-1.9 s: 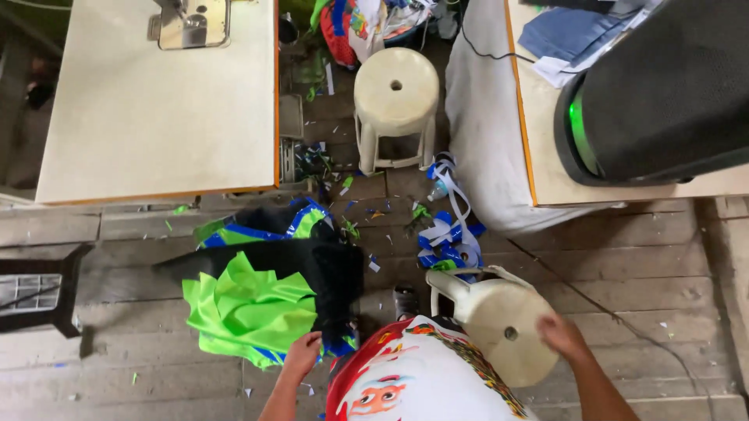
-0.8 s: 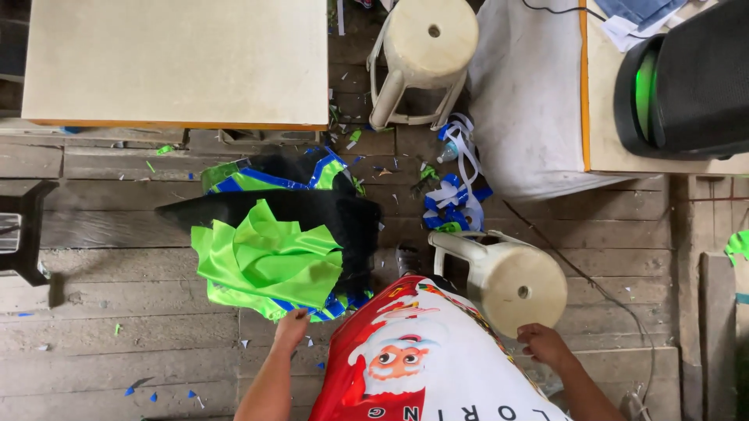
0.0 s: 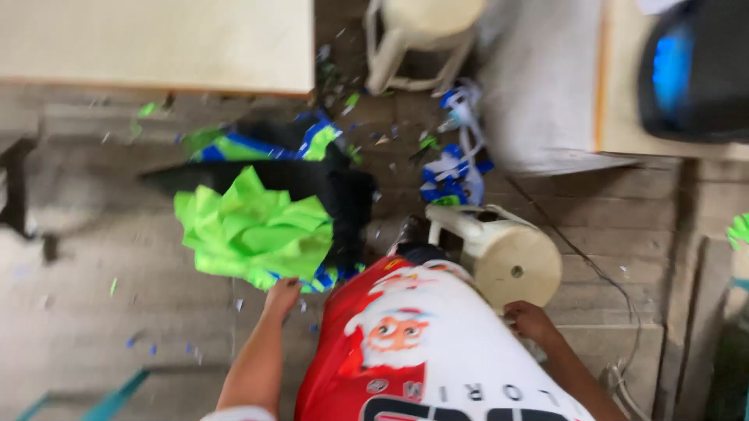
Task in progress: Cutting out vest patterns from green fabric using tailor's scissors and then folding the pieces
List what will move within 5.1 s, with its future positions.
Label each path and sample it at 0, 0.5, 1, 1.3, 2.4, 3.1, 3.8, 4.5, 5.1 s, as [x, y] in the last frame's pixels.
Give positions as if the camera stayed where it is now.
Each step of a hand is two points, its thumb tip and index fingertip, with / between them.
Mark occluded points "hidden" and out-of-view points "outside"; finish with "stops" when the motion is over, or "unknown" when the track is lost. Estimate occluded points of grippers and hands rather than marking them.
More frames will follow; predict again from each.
green satin offcut: [258, 222] [258, 222] [167, 224] [183, 243] [232, 304] [282, 249] hidden hidden hidden
green satin offcut: hidden hidden [241, 224] [241, 224] [258, 224] [241, 212] hidden hidden hidden
left hand: [301, 284]/[299, 278] [304, 265]/[288, 237] [122, 263]/[111, 250] unknown
right hand: [508, 314]/[506, 306] [535, 292]/[537, 294] [465, 257]/[465, 262] [309, 238]/[306, 205] [306, 239]/[304, 208] [524, 175]/[518, 164] outside outside outside

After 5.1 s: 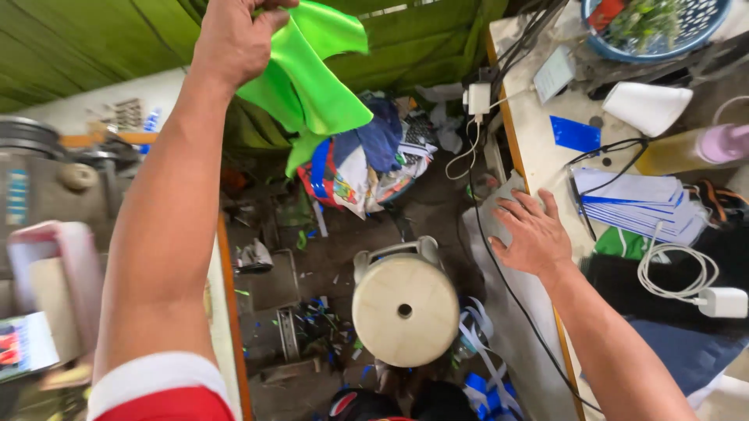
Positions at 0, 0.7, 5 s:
rectangular green satin panel: [307, 68] outside hidden
irregular crumpled green satin remnant: [302, 150] [302, 150] outside
left hand: [287, 16]/[292, 3] outside outside
right hand: [491, 239]/[493, 209] outside outside

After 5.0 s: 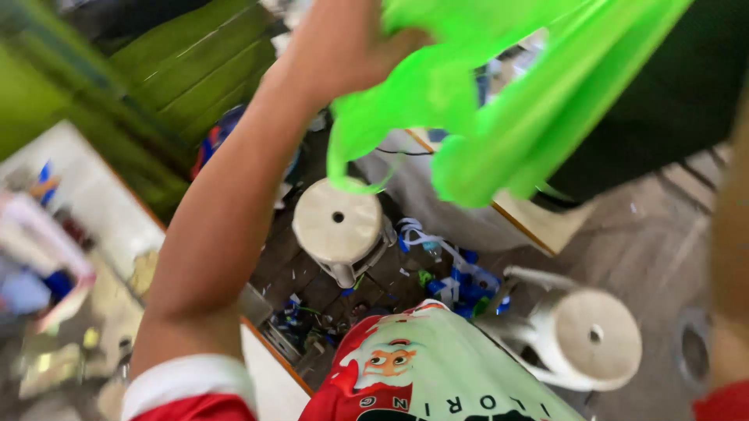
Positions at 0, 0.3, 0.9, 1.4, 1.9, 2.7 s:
rectangular green satin panel: [550, 94] [460, 241] outside outside outside outside
irregular crumpled green satin remnant: [404, 99] [359, 208] [399, 297] [496, 321] [558, 327] [565, 303]
left hand: [411, 58]/outside [376, 246]/[382, 244] [414, 302]/[408, 291] [522, 368]/[513, 369] [568, 322]/[558, 316] [600, 282]/[575, 254]
right hand: [437, 120]/[432, 99] [498, 285]/[510, 250] outside outside outside outside

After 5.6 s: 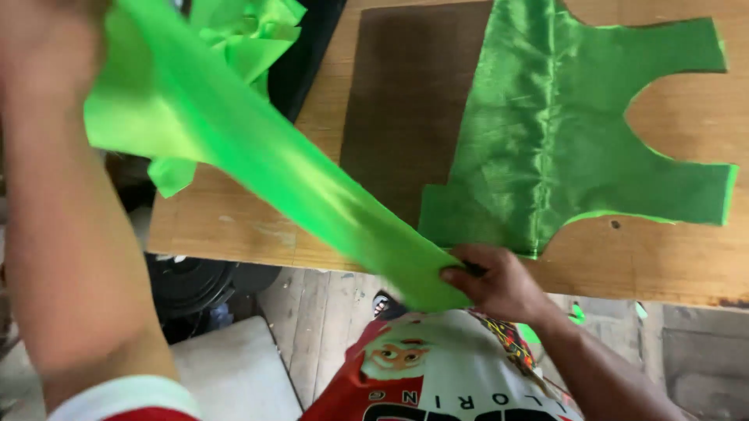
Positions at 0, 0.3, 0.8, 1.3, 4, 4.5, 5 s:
rectangular green satin panel: [263, 152] [353, 139] [406, 136] [412, 139] [430, 140] [424, 138] [394, 101]
left hand: [36, 39]/[43, 28] outside [383, 41]/[386, 27] [410, 52]/[414, 32] [452, 56]/[449, 37] [432, 121]/[437, 94] [388, 208]/[393, 207]
right hand: [444, 274]/[447, 262] [433, 243]/[437, 241] [447, 224]/[459, 227] [462, 217]/[468, 222] [487, 239]/[493, 247] [483, 240]/[490, 243] [436, 207]/[457, 152]

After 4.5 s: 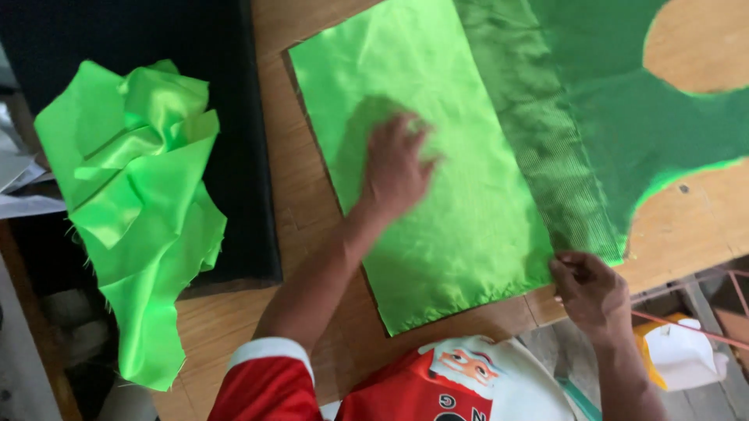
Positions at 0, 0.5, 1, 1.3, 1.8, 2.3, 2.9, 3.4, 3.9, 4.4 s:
rectangular green satin panel: [421, 170] [451, 213] outside [380, 290] [412, 180] [418, 175] [404, 170] [405, 172] [410, 171] [415, 174]
left hand: [441, 162]/[432, 129] [507, 345]/[514, 343] unknown
right hand: [555, 263]/[558, 259] [533, 290]/[549, 231] outside [504, 363]/[476, 345] [476, 243]/[481, 250] [515, 229]/[516, 222] [510, 230]/[511, 230] [509, 235]/[512, 230] [511, 235]/[513, 230] [517, 234]/[516, 233]

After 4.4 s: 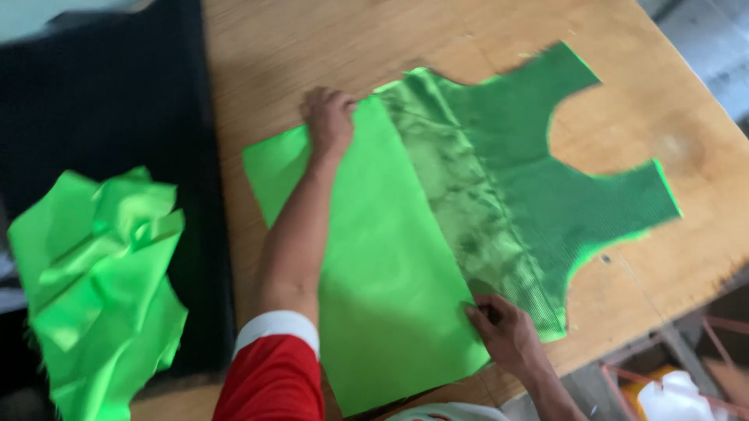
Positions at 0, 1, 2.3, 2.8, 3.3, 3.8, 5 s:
rectangular green satin panel: [372, 257] [374, 241] [388, 279] [382, 267] [373, 251] stops
left hand: [353, 106]/[354, 104] [317, 201]/[317, 189] [354, 405]/[352, 396] [364, 399]/[358, 400] [365, 397]/[361, 398] [359, 402]/[353, 403] [374, 392]/[374, 381]
right hand: [470, 311]/[471, 309] [492, 308]/[496, 297] [503, 321]/[505, 307] [498, 323]/[502, 303] [497, 323]/[503, 299] [496, 332]/[499, 311] [531, 342]/[533, 338]

